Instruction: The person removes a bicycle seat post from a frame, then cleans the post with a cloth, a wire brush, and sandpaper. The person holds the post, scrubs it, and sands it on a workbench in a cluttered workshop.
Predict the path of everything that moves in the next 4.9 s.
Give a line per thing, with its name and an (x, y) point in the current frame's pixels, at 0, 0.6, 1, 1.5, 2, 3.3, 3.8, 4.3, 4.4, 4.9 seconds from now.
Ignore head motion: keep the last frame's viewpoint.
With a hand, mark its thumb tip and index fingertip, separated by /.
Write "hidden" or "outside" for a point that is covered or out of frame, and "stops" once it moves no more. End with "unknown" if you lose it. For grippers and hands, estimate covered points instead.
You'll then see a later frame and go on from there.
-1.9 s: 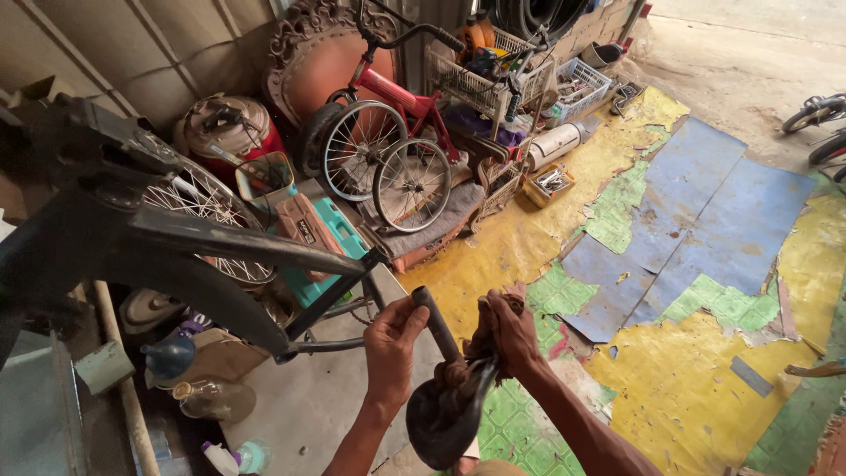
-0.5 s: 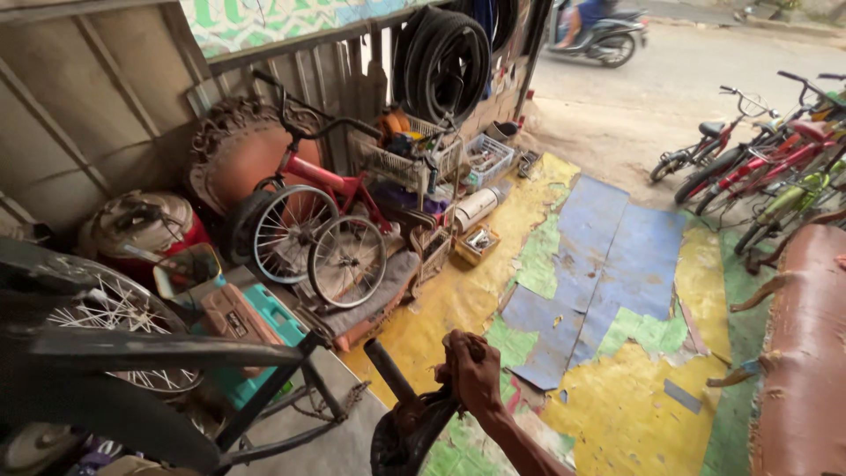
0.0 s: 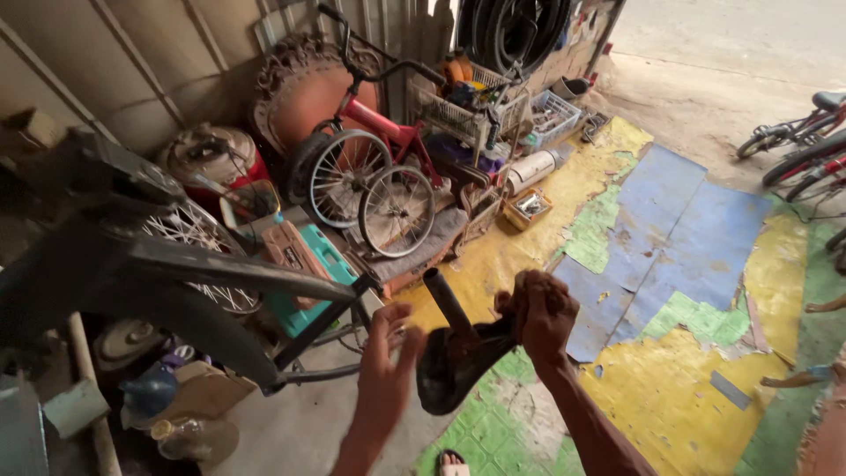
black bicycle saddle with seat post: (463, 352) (429, 363) (430, 349) (433, 345) (434, 350) (503, 384) (469, 398) (434, 418) (428, 423) (375, 432)
brown cleaning cloth: (535, 299) (489, 319) (463, 363) (460, 390) (459, 364) (545, 438) (540, 445) (464, 459) (450, 459) outside
left hand: (420, 326)/(416, 305) (402, 340)/(411, 343) (398, 356)/(391, 352) (406, 367)/(386, 348) (412, 378)/(398, 352) (494, 381)/(479, 365) (454, 377)/(440, 382) (416, 402)/(405, 400) (410, 406)/(399, 403) (362, 420)/(349, 423)
right hand: (535, 276)/(530, 305) (474, 331)/(479, 303) (454, 366)/(459, 365) (482, 371)/(471, 360) (448, 384)/(451, 379) (526, 388)/(512, 395) (522, 388)/(522, 414) (463, 401)/(447, 433) (450, 405)/(421, 423) outside/(405, 475)

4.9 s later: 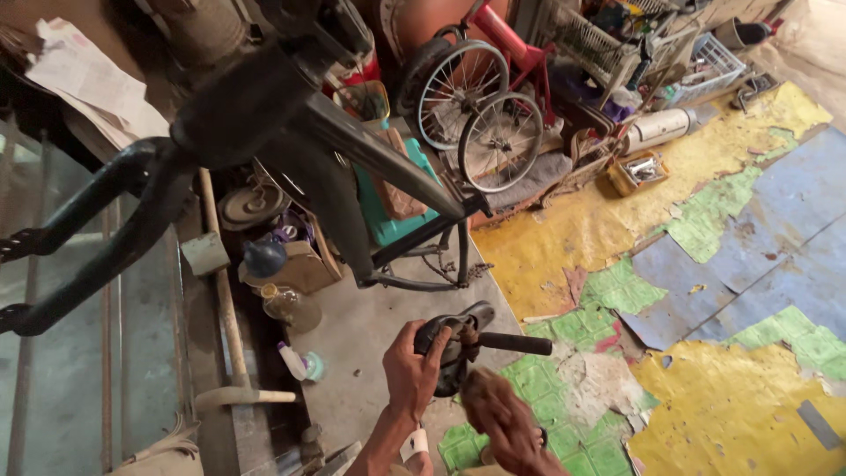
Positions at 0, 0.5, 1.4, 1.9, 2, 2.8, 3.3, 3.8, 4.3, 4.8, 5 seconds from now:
black bicycle saddle with seat post: (456, 344) (456, 337) (648, 286) (741, 243) (742, 235) (795, 159) outside outside outside outside (842, 55)
brown cleaning cloth: (484, 394) (464, 423) hidden hidden hidden hidden hidden hidden hidden hidden hidden
left hand: (447, 329)/(433, 329) (444, 347)/(431, 328) (616, 282)/(631, 277) (738, 264)/(724, 228) (740, 263)/(732, 225) (805, 153)/(799, 161) outside outside outside outside outside/(841, 61)
right hand: (475, 399)/(477, 390) (453, 432)/(453, 422) (660, 317)/(632, 328) (770, 281)/(759, 301) (771, 272)/(765, 291) outside outside outside outside outside/(830, 66) outside/(828, 65)

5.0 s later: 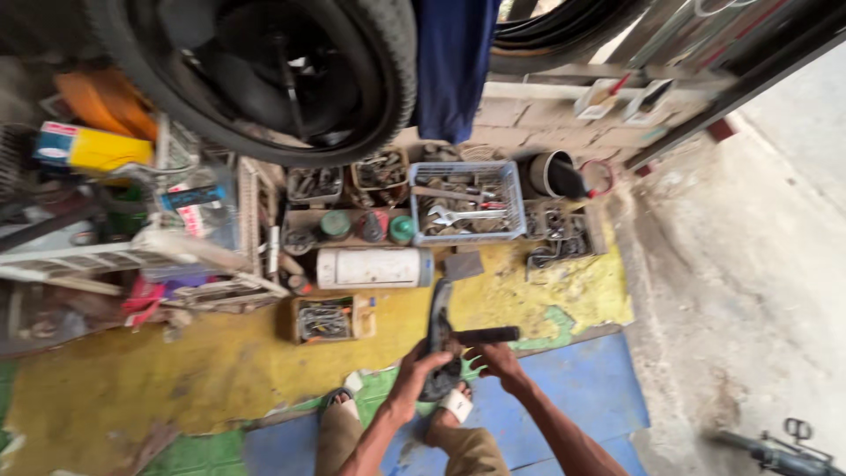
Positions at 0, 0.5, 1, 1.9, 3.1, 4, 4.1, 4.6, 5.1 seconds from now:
black bicycle saddle with seat post: (446, 340) (424, 336) (433, 317) (409, 271) (339, 266) (340, 261) (343, 261) (353, 262) (395, 284)
small clear tray of wrenches: (324, 319) (324, 319) (324, 319) (324, 319) (331, 327) (389, 312) (397, 312) (401, 307) (401, 302)
left hand: (447, 354)/(452, 343) (423, 347)/(427, 340) (432, 325)/(437, 320) (406, 274)/(411, 271) (331, 272)/(337, 265) (333, 271)/(341, 262) (336, 269)/(345, 262) (346, 271)/(353, 264) (392, 290)/(397, 288)
right hand: (463, 329)/(453, 333) (456, 325)/(449, 332) (457, 305)/(457, 314) (409, 289)/(408, 283) (328, 317)/(318, 309) (405, 307)/(395, 302) (414, 306)/(404, 301) (412, 303)/(402, 294) (420, 308)/(418, 302)

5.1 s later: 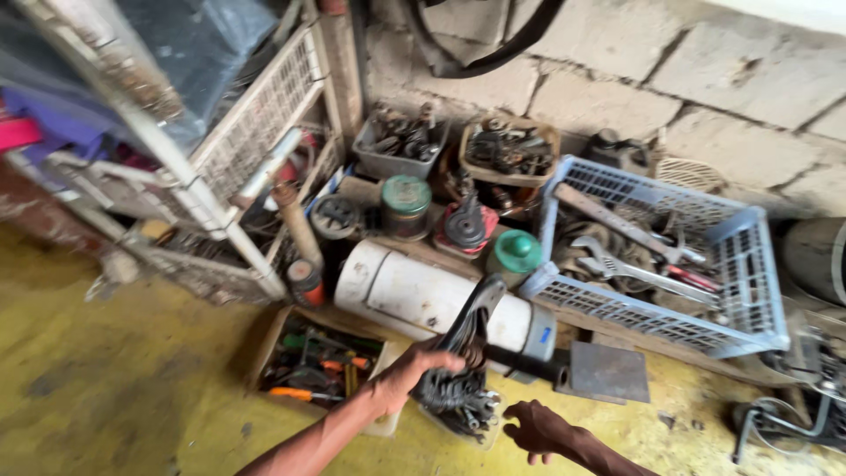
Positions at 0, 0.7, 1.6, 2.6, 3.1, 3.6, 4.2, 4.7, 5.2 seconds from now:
black bicycle saddle with seat post: (465, 350) (473, 404) (456, 429) (412, 383) (484, 297) (607, 352) (647, 367) (640, 363) (635, 367)
yellow-handled wire brush: hidden hidden (428, 325) (421, 317) (564, 384) (687, 416) (691, 407) (674, 376) (730, 380)
left hand: (457, 361)/(466, 363) (461, 417)/(471, 412) (443, 439)/(463, 434) (389, 374)/(419, 379) (452, 292)/(487, 298) (598, 355)/(614, 352) (651, 369)/(646, 369) (631, 366)/(630, 359) (646, 377)/(638, 356)
right hand: (494, 424)/(491, 410) (523, 345)/(520, 321) (492, 328)/(492, 326) (412, 334)/(411, 297) (568, 422)/(557, 371) (700, 472)/(713, 432) (707, 442)/(714, 405) (689, 440)/(694, 404) (734, 410)/(711, 401)

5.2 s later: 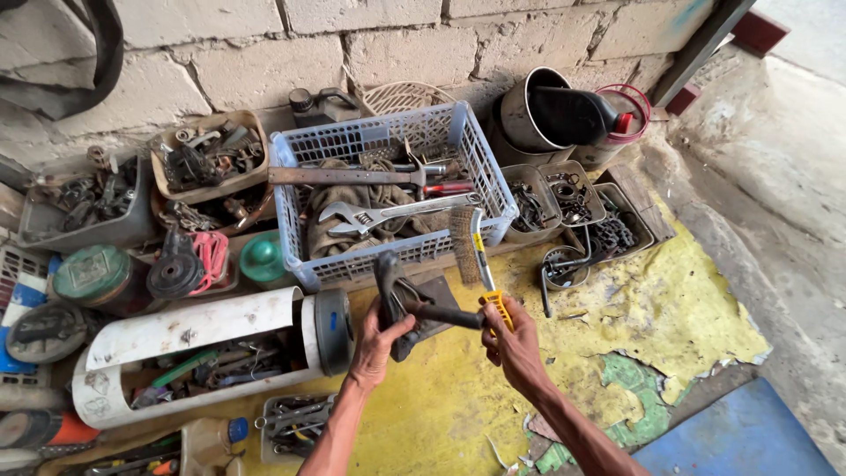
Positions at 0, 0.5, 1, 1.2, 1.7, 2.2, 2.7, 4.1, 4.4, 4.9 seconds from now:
black bicycle saddle with seat post: (407, 309) (398, 315) (401, 326) (400, 326) (400, 330) (393, 331) (391, 330) (393, 332) stops
yellow-handled wire brush: (484, 271) (467, 308) (472, 346) (437, 334) (428, 341) (438, 358) (459, 366) (431, 350) (452, 353) (446, 352)
left hand: (419, 312)/(412, 294) (399, 304)/(400, 282) (375, 285)/(391, 297) (367, 279)/(385, 288) (368, 288)/(384, 294) (355, 291)/(374, 296) (355, 294)/(374, 299) (361, 293)/(379, 299) (363, 292)/(381, 296) (372, 293)/(389, 299)
right hand: (486, 300)/(477, 299) (455, 340)/(455, 333) (483, 365)/(484, 341) (441, 354)/(444, 331) (441, 366)/(439, 345) (446, 369)/(448, 359) (452, 377)/(453, 368) (437, 361)/(438, 358) (449, 362)/(449, 365) (451, 369)/(458, 367)

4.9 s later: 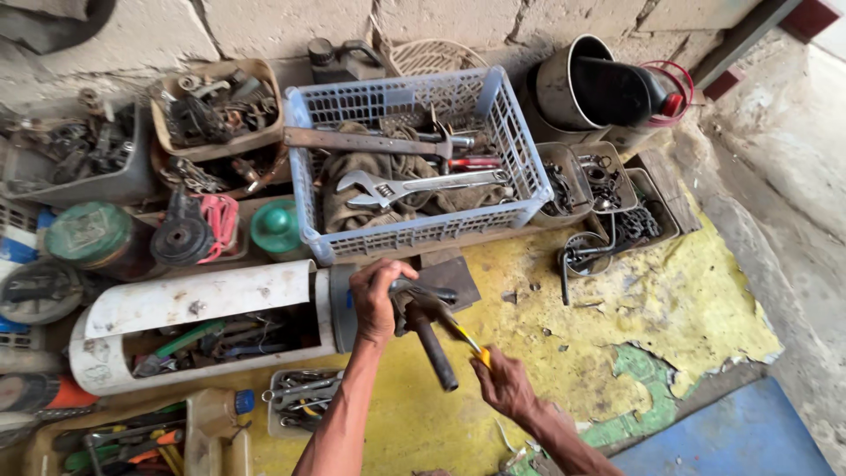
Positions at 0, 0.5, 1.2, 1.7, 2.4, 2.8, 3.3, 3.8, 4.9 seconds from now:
yellow-handled wire brush: (463, 333) (464, 348) (470, 338) (478, 347) (457, 332) (476, 332) (463, 333) (471, 352) (542, 352)
right hand: (469, 352)/(476, 350) (455, 353)/(458, 351) (479, 351)/(488, 353) (483, 360)/(490, 361) (465, 354)/(463, 357) (474, 348)/(478, 348) (475, 355)/(487, 356) (470, 362)/(474, 358) (533, 369)/(526, 366)

